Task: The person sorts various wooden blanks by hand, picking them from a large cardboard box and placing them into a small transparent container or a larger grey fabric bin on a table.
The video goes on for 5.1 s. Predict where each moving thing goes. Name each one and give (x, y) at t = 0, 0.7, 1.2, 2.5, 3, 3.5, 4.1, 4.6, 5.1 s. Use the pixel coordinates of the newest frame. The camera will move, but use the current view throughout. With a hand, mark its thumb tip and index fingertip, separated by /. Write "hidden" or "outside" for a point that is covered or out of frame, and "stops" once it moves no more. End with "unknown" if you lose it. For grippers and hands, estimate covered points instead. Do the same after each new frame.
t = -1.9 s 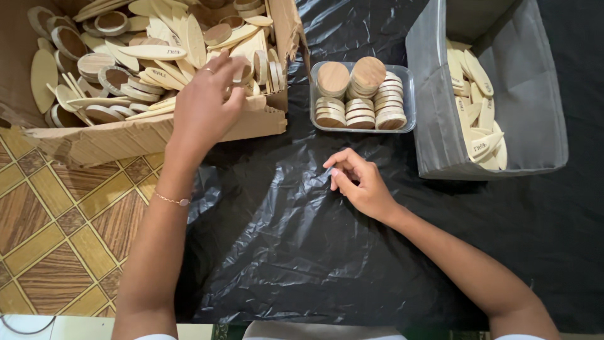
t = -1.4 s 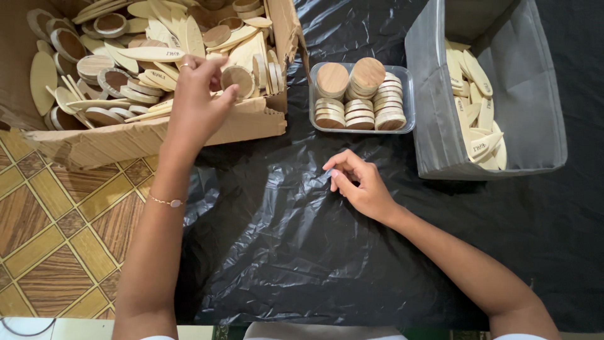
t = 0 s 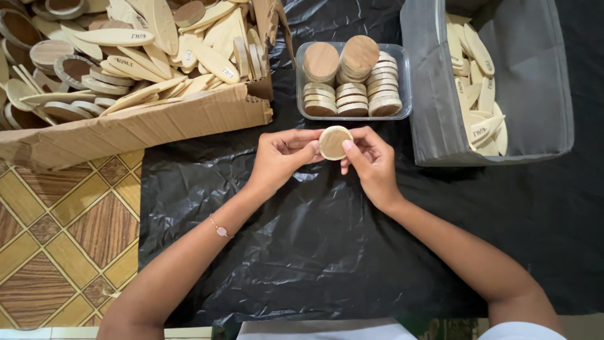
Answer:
left hand: (319, 146)/(323, 129) (322, 150)/(323, 134) (322, 152)/(323, 136) (325, 147)/(326, 141) (372, 318)/(357, 311) unknown
right hand: (347, 141)/(340, 136) (344, 145)/(339, 138) (344, 144)/(339, 136) (338, 150)/(340, 135) (336, 149)/(336, 145) (336, 149)/(334, 142) (337, 150)/(334, 142) (345, 145)/(339, 136) (337, 150)/(333, 141)

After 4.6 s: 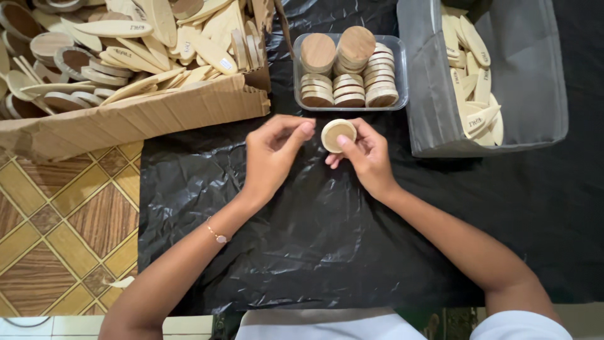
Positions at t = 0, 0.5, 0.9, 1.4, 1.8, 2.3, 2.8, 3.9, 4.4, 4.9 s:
light wooden disc with pale rim: (339, 136) (334, 139) (333, 140) (333, 141) (331, 142) (332, 137) (330, 138) (328, 143) (328, 146) (328, 140)
left hand: (311, 127)/(313, 121) (316, 140)/(317, 125) (317, 143)/(318, 129) (318, 145)/(318, 130) (318, 145)/(317, 132) (320, 142)/(319, 128) (321, 142)/(320, 130) (320, 141)/(321, 136) (321, 142)/(322, 137) (317, 138)/(322, 136)
right hand: (341, 137)/(335, 128) (334, 142)/(329, 134) (334, 144)/(328, 134) (333, 144)/(327, 135) (332, 146)/(327, 136) (335, 141)/(339, 122) (333, 142)/(335, 119) (329, 146)/(328, 124) (329, 146)/(326, 126) (337, 141)/(335, 128)

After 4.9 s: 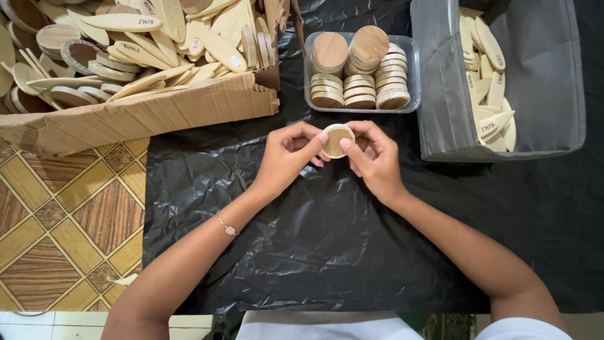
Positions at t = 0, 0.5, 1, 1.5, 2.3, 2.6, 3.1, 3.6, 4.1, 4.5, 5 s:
light wooden disc with pale rim: (337, 141) (341, 134) (341, 135) (342, 136) (335, 142) (335, 142) (335, 144) (339, 150) (332, 146) (471, 91) (480, 115)
left hand: (326, 139)/(331, 137) (327, 132)/(332, 125) (331, 146)/(326, 115) (336, 149)/(334, 133) (331, 142)/(328, 125) (331, 144)/(330, 125) (328, 143)/(328, 133) (335, 145)/(337, 133) (323, 136)/(328, 125) (313, 130)/(333, 126) (317, 135)/(334, 131)
right hand: (346, 142)/(343, 128) (347, 139)/(344, 124) (350, 142)/(354, 112) (351, 137)/(358, 125) (341, 147)/(347, 146) (340, 147)/(346, 145) (341, 145)/(345, 143) (346, 144)/(346, 145) (329, 163)/(333, 175) (452, 103)/(420, 102) (398, 112)/(389, 114)

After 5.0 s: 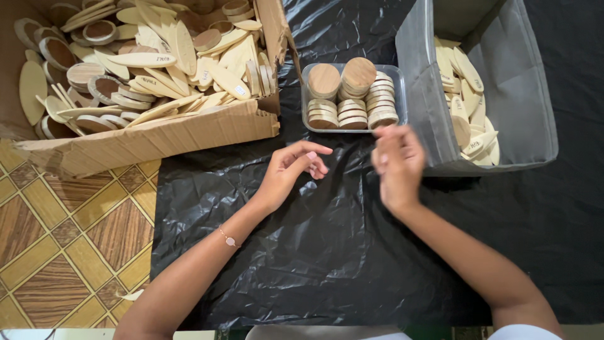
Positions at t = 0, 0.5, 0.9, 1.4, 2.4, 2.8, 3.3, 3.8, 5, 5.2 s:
light wooden disc with pale rim: (460, 130) (460, 127) (477, 109) (352, 80) (324, 75) stops
pile of pale oval wooden blanks: (469, 108) (469, 108) (469, 108) (469, 108) (464, 103) (483, 109) (497, 136) stops
left hand: (315, 152)/(330, 148) (318, 155)/(331, 158) (320, 154)/(332, 158) (319, 157)/(331, 157) (322, 157)/(335, 164) (325, 157)/(337, 164) (329, 166)/(337, 172) (326, 172)/(335, 164) (339, 171)/(340, 146) (349, 180)/(348, 144)
right hand: (387, 129)/(379, 131) (461, 137)/(453, 115) (472, 110)/(486, 99) (359, 93)/(359, 97) (471, 151)/(450, 152) (448, 114)/(439, 77) (488, 69)/(486, 73) (328, 171)/(333, 177) (362, 160)/(344, 170) (348, 157)/(341, 158)

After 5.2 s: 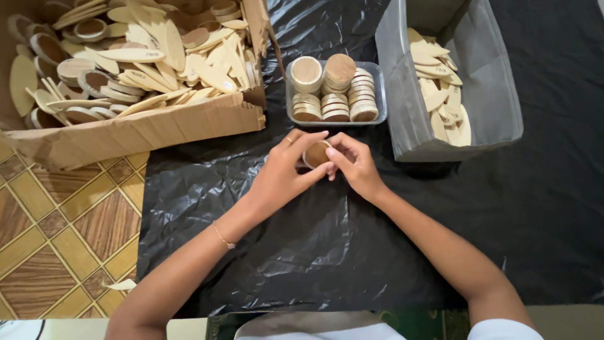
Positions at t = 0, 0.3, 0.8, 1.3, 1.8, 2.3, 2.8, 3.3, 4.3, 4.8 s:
grey fabric bin: (450, 76) (450, 76) (454, 101) (457, 113) (458, 125) stops
left hand: (329, 168)/(328, 133) (313, 159)/(314, 137) (308, 156)/(314, 141) (308, 154)/(315, 141) (302, 149)/(308, 129) (312, 155)/(316, 137) (311, 151)/(315, 134) (316, 153)/(317, 140) (314, 163)/(312, 128) (308, 155)/(310, 129)
right hand: (330, 149)/(323, 151) (346, 141)/(346, 139) (460, 193)/(461, 204) (400, 177)/(434, 181) (336, 179)/(341, 150) (331, 146)/(315, 146) (322, 153)/(310, 150) (310, 172)/(307, 150) (320, 158)/(320, 128) (315, 167)/(319, 127)

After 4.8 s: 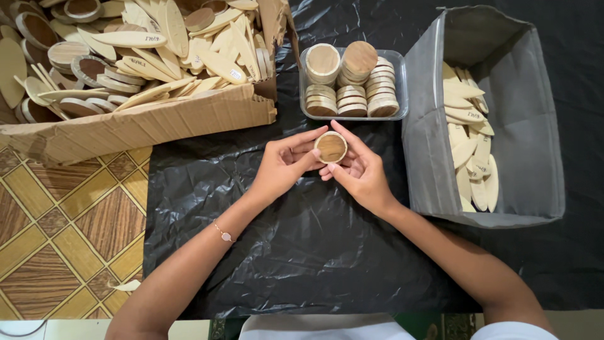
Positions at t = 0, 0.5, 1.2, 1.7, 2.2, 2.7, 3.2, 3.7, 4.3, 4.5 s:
left hand: (324, 152)/(326, 124) (323, 155)/(325, 126) (325, 150)/(326, 129) (325, 153)/(324, 138) (325, 155)/(322, 145) (327, 156)/(322, 142) (326, 151)/(323, 136) (331, 157)/(328, 138) (321, 164)/(330, 133) (323, 159)/(320, 128)
right hand: (330, 165)/(335, 121) (331, 165)/(335, 122) (341, 155)/(333, 129) (346, 150)/(333, 152) (345, 154)/(342, 157) (341, 154)/(333, 148) (337, 156)/(333, 156) (337, 153)/(336, 147) (346, 152)/(343, 131) (343, 151)/(341, 134)

